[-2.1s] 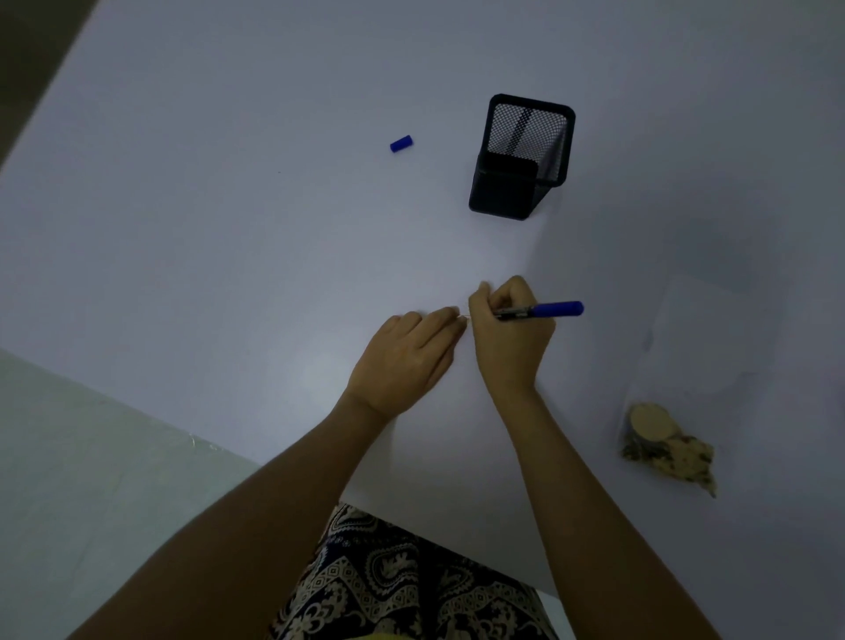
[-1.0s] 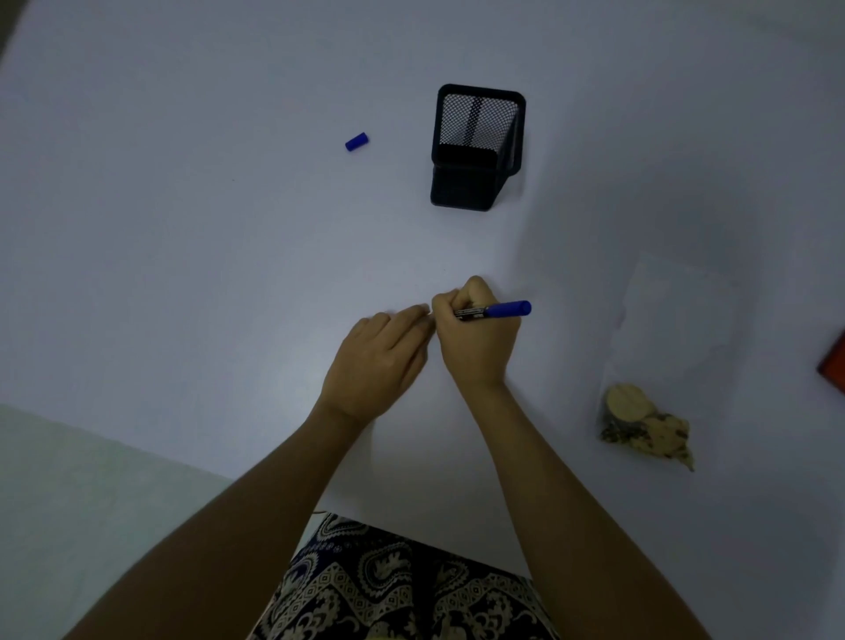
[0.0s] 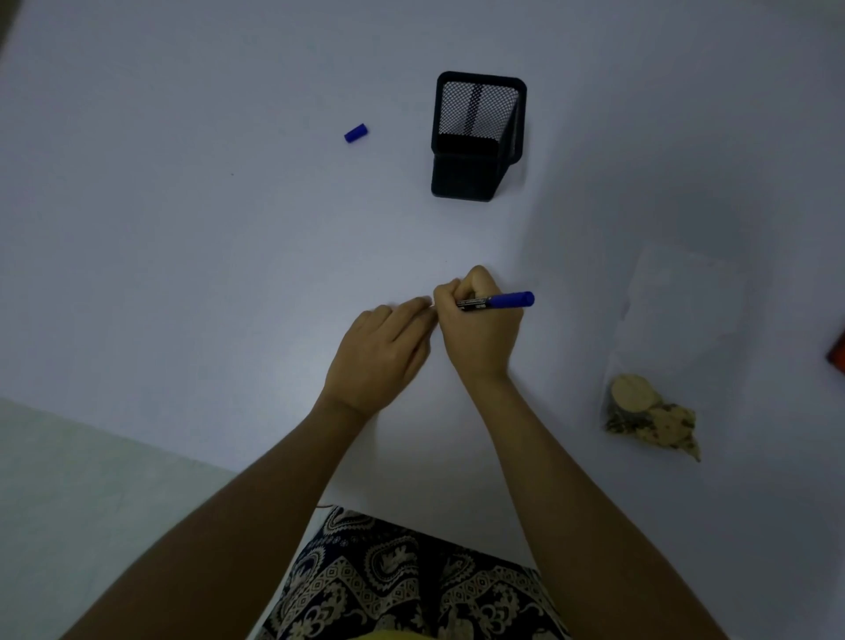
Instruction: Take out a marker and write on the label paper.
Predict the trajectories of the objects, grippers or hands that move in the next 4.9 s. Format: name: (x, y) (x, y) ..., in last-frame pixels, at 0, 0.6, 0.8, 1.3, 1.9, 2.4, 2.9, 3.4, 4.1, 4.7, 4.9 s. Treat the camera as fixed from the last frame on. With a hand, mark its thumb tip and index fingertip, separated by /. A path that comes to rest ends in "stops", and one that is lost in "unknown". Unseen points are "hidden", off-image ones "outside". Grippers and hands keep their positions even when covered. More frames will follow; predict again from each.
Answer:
blue marker: (494, 302) (486, 307) (493, 306) (494, 305) (495, 305) (511, 300) (562, 268) (608, 256) (591, 165) hidden hidden
small blue marker cap: (355, 133) (355, 133) (355, 133) (355, 133) (355, 133) (355, 133) (355, 133) (355, 133) (381, 131) outside outside
left hand: (428, 332)/(431, 307) (428, 331)/(429, 308) (427, 331)/(430, 307) (426, 331)/(431, 307) (426, 330)/(431, 307) (425, 330)/(432, 306) (421, 326)/(429, 308) (361, 162)/(359, 139) (371, 138)/(377, 118) outside unknown
right hand: (449, 282)/(459, 300) (448, 282)/(455, 303) (450, 277)/(458, 299) (457, 280)/(465, 301) (461, 282)/(466, 302) (473, 281)/(480, 300) (500, 268)/(516, 285) (514, 212)/(528, 249) (507, 143)/(493, 136) unknown

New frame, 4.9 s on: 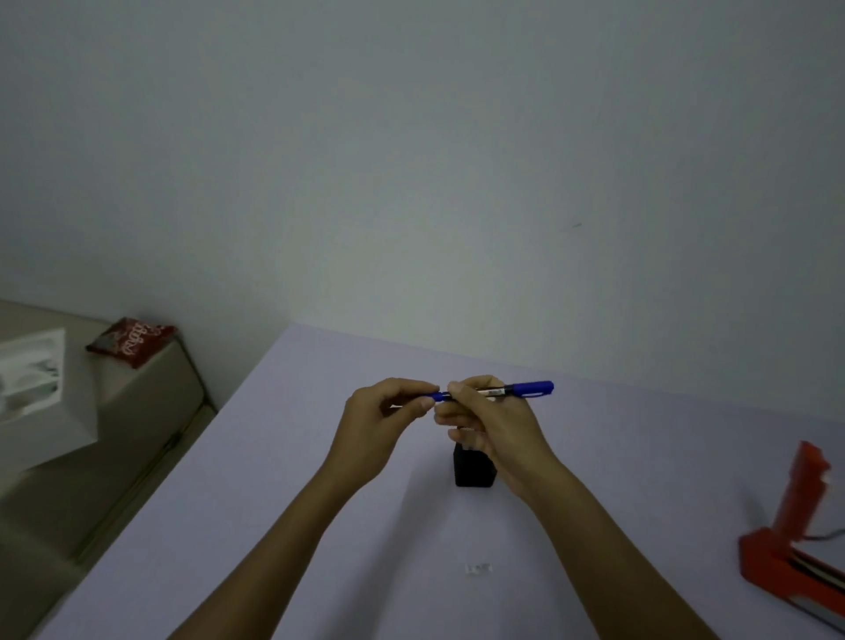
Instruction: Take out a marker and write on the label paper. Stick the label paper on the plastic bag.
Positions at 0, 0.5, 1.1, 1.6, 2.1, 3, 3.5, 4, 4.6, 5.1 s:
blue marker: (494, 392) (521, 401) (472, 441) stops
small blue marker cap: (436, 396) (470, 405) (453, 427) (459, 437) stops
small white label sticker: (477, 569) (477, 569) (477, 569) (477, 569) (484, 564) (478, 448) (457, 418) (462, 433) (451, 450) (436, 460)
white label backing paper: hidden hidden hidden hidden hidden hidden hidden hidden (460, 453) (461, 538)
left hand: (426, 399)/(435, 387) (456, 405)/(463, 395) (459, 427)/(461, 427) (457, 447)/(450, 429) (477, 574)/(472, 548) (475, 457)/(477, 449) (460, 423)/(458, 419) (457, 431)/(458, 427) (448, 443)/(447, 449) (425, 459)/(429, 462)
right hand: (452, 386)/(450, 390) (477, 391)/(480, 401) (516, 489)/(513, 495) (484, 555)/(492, 538) (489, 568)/(490, 559) (479, 453)/(472, 454) (462, 416)/(451, 419) (467, 425)/(455, 429) (481, 457)/(468, 458) (484, 549)/(477, 559)

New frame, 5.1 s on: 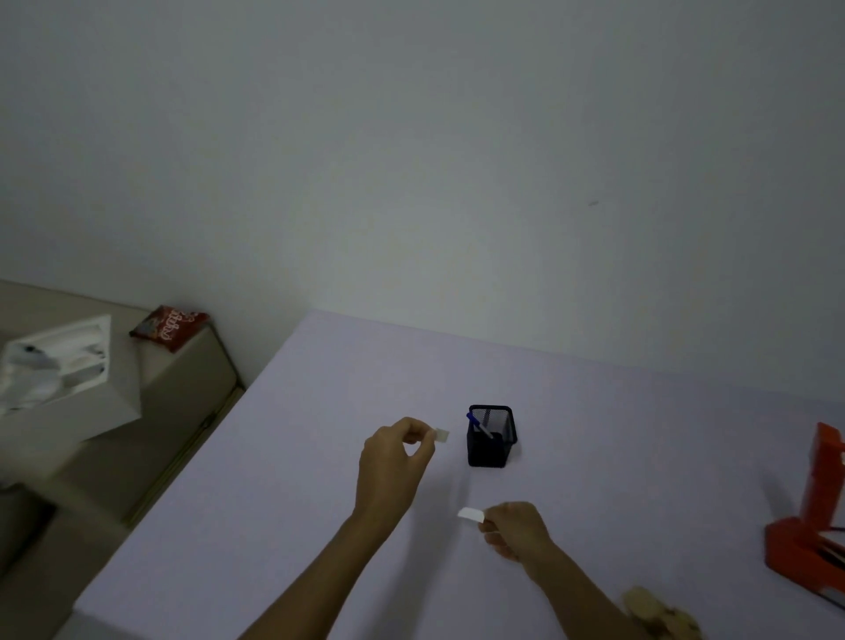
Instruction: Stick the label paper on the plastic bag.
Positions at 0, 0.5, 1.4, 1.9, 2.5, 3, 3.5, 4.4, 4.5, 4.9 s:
small white label sticker: (440, 435) (447, 432) (660, 516) (650, 547) (644, 554) (641, 556) (640, 558) (640, 560) (640, 560) (603, 435)
left hand: (430, 435)/(433, 437) (441, 431)/(442, 433) (650, 499)/(653, 497) (640, 530)/(641, 536) (641, 538)/(634, 540) (640, 541)/(634, 542) (637, 544)/(631, 540) (633, 571)/(628, 548) (635, 572)/(631, 545) (633, 558)/(625, 532)
right hand: (491, 524)/(484, 534) (486, 460)/(479, 451) (689, 516)/(679, 518) (674, 542)/(673, 550) (669, 554)/(669, 558) (667, 554)/(672, 560) (670, 551)/(672, 551) (693, 590)/(673, 560) (692, 586)/(672, 560) (705, 579)/(694, 555)

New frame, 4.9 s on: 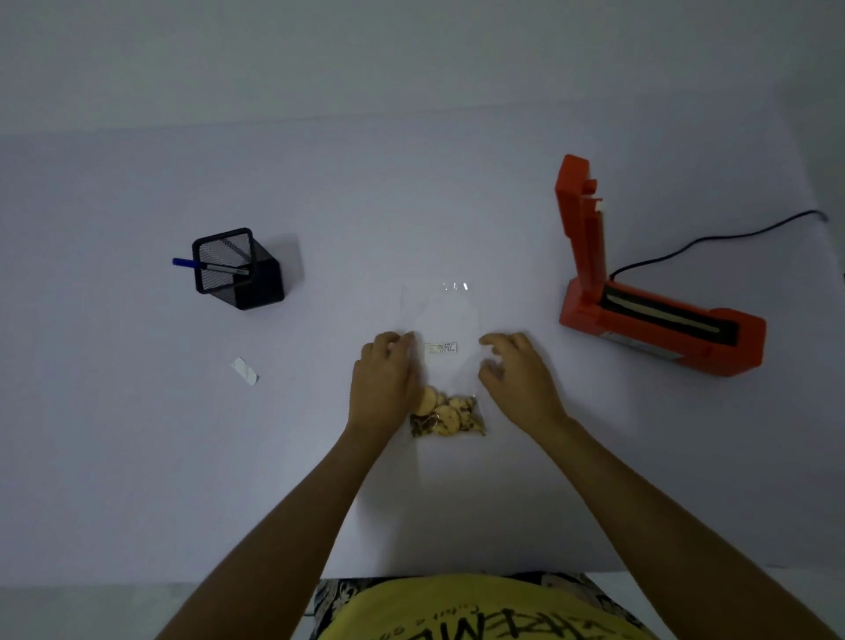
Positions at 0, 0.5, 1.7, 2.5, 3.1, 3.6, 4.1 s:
clear plastic bag of biscuits: (444, 377) (439, 368) (405, 254) stops
orange-red heat sealer: (660, 325) (660, 325) (660, 325) (675, 325) (662, 320) (639, 279) (605, 203)
left hand: (414, 362)/(410, 337) (397, 360)/(383, 353) (482, 278)/(473, 247) (652, 308)/(633, 254) (601, 340)/(631, 274) (584, 308)/(612, 241) (552, 233)/(570, 158)
right hand: (485, 361)/(482, 339) (474, 382)/(471, 355) (558, 337)/(560, 325) (724, 370)/(775, 306) (725, 369)/(755, 314) (711, 320)/(735, 262) (670, 229)/(681, 175)

